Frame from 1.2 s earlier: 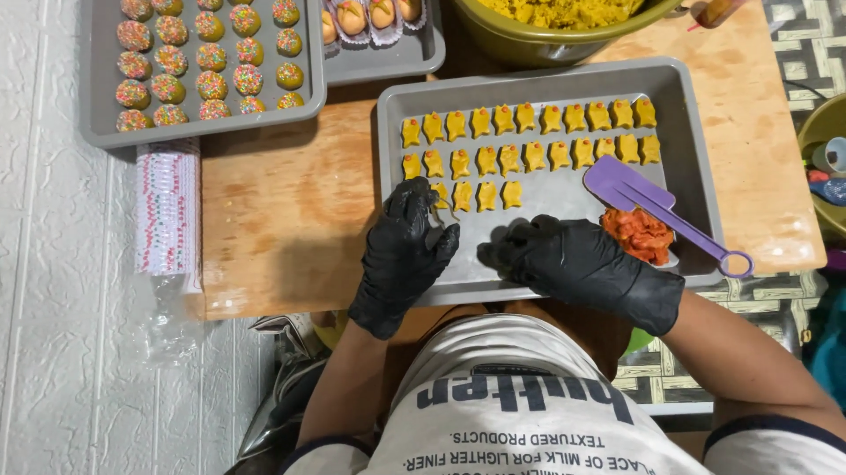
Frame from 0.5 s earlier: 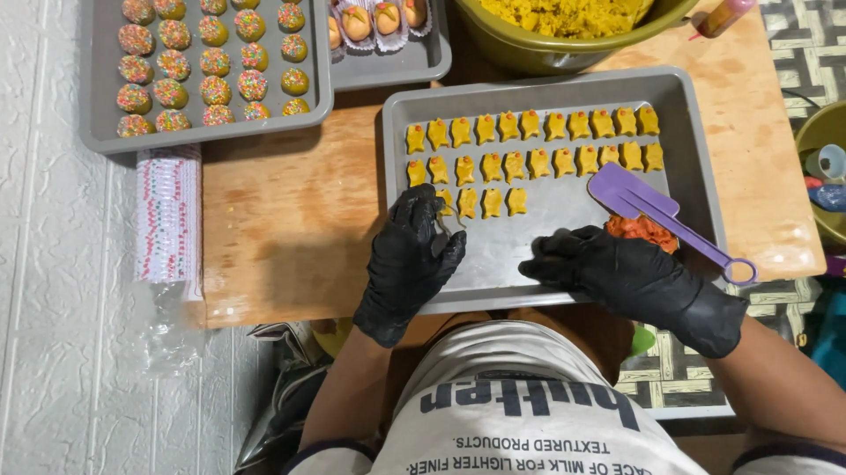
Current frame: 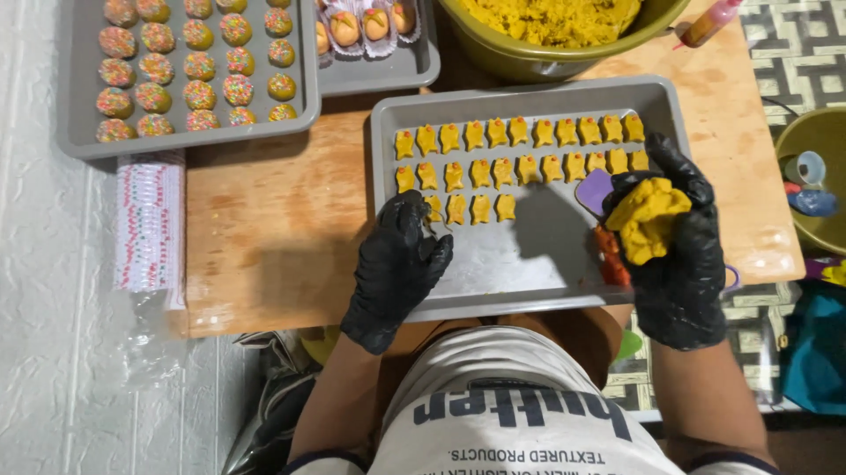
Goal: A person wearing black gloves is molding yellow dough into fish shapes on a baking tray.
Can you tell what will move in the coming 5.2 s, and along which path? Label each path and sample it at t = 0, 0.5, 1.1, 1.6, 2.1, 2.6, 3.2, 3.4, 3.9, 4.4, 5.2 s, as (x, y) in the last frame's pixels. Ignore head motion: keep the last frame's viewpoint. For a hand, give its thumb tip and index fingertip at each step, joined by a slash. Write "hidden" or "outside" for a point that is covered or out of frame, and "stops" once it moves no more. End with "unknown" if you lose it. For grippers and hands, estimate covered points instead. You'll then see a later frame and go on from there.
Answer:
lump of yellow dough: (648, 219) (655, 243) (617, 216) (542, 263) (552, 257) stops
small metal fish-shaped cutter: (427, 227) (430, 228) (486, 214) (530, 202) stops
left hand: (443, 234)/(421, 196) (442, 234)/(419, 196) (536, 211)/(534, 186) (466, 197)/(471, 137) (439, 158)/(437, 118) (429, 152)/(426, 116) (419, 141)/(416, 112) (418, 139)/(416, 111) (418, 140)/(415, 108) (418, 141)/(416, 112) (420, 141)/(421, 120)
right hand: (666, 211)/(653, 145) (694, 182)/(661, 209) (628, 225)/(635, 187) (551, 260)/(532, 229) (528, 193)/(531, 186) (526, 181)/(512, 164) (481, 175)/(474, 148) (480, 172)/(472, 155) (503, 163)/(486, 155) (485, 165)/(485, 155) (537, 167)/(533, 150)

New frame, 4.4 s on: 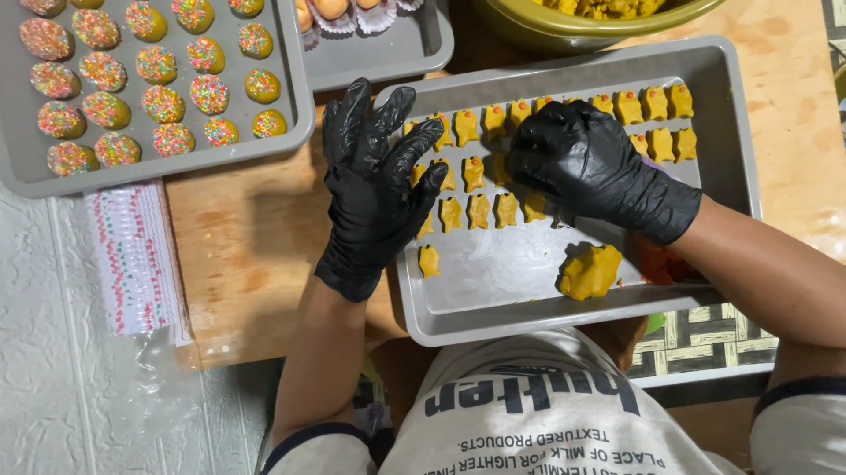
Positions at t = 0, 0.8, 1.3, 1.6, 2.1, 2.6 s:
lump of yellow dough: (590, 272) (590, 272) (578, 281) (575, 276) (606, 245) (575, 210)
left hand: (436, 158)/(434, 126) (438, 156)/(438, 132) (554, 230)/(577, 193) (561, 225)/(552, 211) (568, 203)/(568, 174) (565, 209)/(562, 190)
right hand: (511, 172)/(511, 160) (579, 182)/(575, 163) (587, 293)/(565, 264) (578, 297)/(566, 256) (617, 258)/(609, 206) (576, 217)/(580, 186)

